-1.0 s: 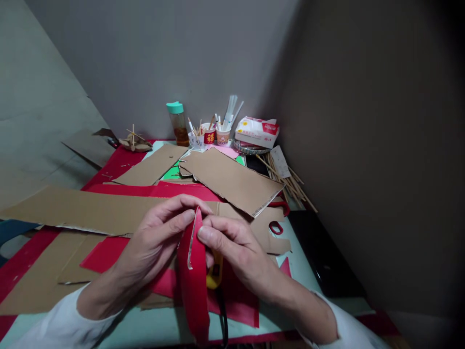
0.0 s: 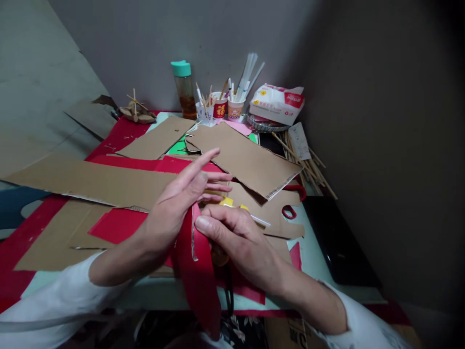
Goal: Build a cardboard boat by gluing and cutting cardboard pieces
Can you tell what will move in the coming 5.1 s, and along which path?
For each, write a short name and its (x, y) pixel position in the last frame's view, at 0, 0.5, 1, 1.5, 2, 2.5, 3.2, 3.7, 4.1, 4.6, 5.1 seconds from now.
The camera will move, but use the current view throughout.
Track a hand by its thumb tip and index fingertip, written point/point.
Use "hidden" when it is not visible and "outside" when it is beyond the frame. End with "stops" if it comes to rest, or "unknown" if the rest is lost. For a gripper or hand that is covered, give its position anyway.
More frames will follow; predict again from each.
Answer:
red cardboard boat hull: (196, 269) (209, 285) (196, 261) (203, 222) (206, 210) (212, 211) (194, 238) (194, 240) (199, 249) (205, 256) (208, 262)
left hand: (211, 170)/(222, 154) (225, 168)/(235, 162) (207, 145)/(230, 154) (213, 185)/(221, 155) (215, 201)/(232, 165) (214, 203)/(233, 172) (214, 195)/(215, 171) (210, 188)/(213, 184) (208, 188)/(208, 189) (207, 194)/(212, 197) (207, 181)/(206, 191)
right hand: (195, 215)/(213, 241) (200, 215)/(211, 244) (198, 207)/(211, 237) (238, 171)/(229, 198) (215, 197)/(219, 211) (214, 196)/(221, 216) (220, 190)/(208, 192) (215, 198)/(215, 199) (214, 206)/(220, 212) (216, 205)/(219, 221) (215, 205)/(215, 218)

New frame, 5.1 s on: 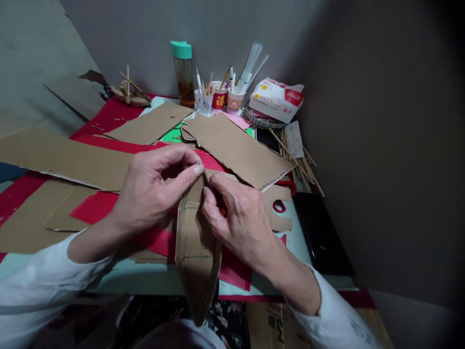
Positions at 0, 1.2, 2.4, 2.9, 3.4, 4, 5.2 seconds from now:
red cardboard boat hull: (198, 248) (183, 188) (136, 159) (136, 159) (136, 159) (142, 150) (200, 92)
left hand: (203, 166)/(200, 176) (156, 164)/(153, 169) (73, 136)/(77, 130) (113, 166)/(129, 163) (105, 160)/(114, 152) (135, 153)/(138, 160) (184, 117)/(186, 109)
right hand: (209, 191)/(208, 204) (204, 184)/(207, 196) (232, 177)/(239, 180) (240, 167)/(244, 187) (236, 168)/(243, 184) (240, 164)/(234, 171) unknown

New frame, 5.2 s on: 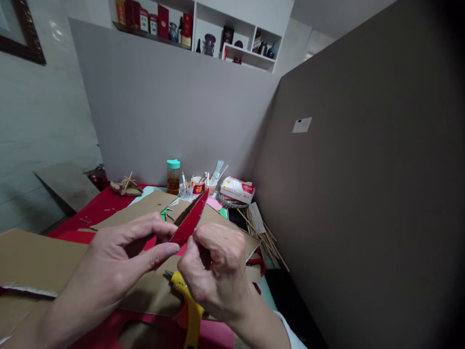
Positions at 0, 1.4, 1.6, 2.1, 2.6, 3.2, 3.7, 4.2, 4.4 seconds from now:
red cardboard boat hull: (187, 223) (159, 284) (157, 286) (143, 288) (148, 284) (179, 242) (177, 235) (185, 238) (180, 229)
left hand: (179, 242)/(180, 239) (179, 249)/(188, 243) (182, 247)/(185, 250) (168, 227)/(180, 218) (166, 236)/(172, 222) (177, 253)/(203, 218) (167, 256)/(191, 206) (171, 260)/(200, 221) (172, 248)/(199, 213)
right hand: (195, 244)/(212, 264) (190, 242)/(177, 225) (191, 231)/(177, 222) (173, 244)/(175, 234) (174, 258)/(167, 237) (194, 239)/(187, 227) (170, 247)/(169, 264) (175, 251)/(170, 278) (176, 240)/(176, 269)

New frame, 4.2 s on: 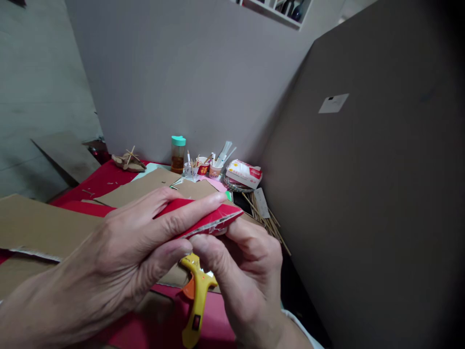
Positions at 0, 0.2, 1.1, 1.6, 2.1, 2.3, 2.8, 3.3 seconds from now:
red cardboard boat hull: (200, 219) (193, 209) (181, 213) (182, 217) (172, 226) (175, 227) (176, 230) (178, 229)
left hand: (186, 242)/(221, 202) (186, 229)/(218, 194) (183, 230)/(214, 194) (192, 227)/(211, 188) (174, 231)/(204, 204) (178, 232)/(206, 215) (183, 233)/(204, 221) (183, 230)/(208, 220)
right hand: (192, 233)/(189, 264) (191, 221)/(192, 253) (201, 219)/(199, 216) (204, 201)/(203, 203) (189, 223)/(188, 207) (185, 224)/(183, 220) (195, 219)/(192, 229) (203, 209)/(190, 204)

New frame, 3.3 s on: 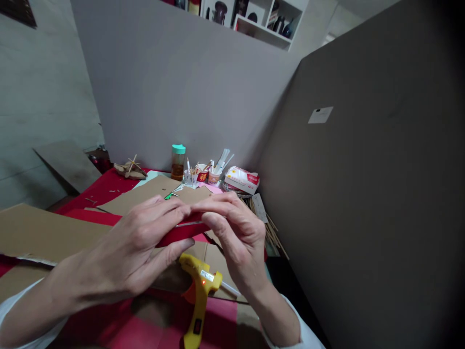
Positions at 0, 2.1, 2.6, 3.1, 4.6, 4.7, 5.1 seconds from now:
red cardboard boat hull: (182, 232) (176, 265) (176, 249) (175, 238) (181, 224) (182, 224) (180, 231)
right hand: (204, 213)/(192, 208) (190, 271)/(176, 255) unknown

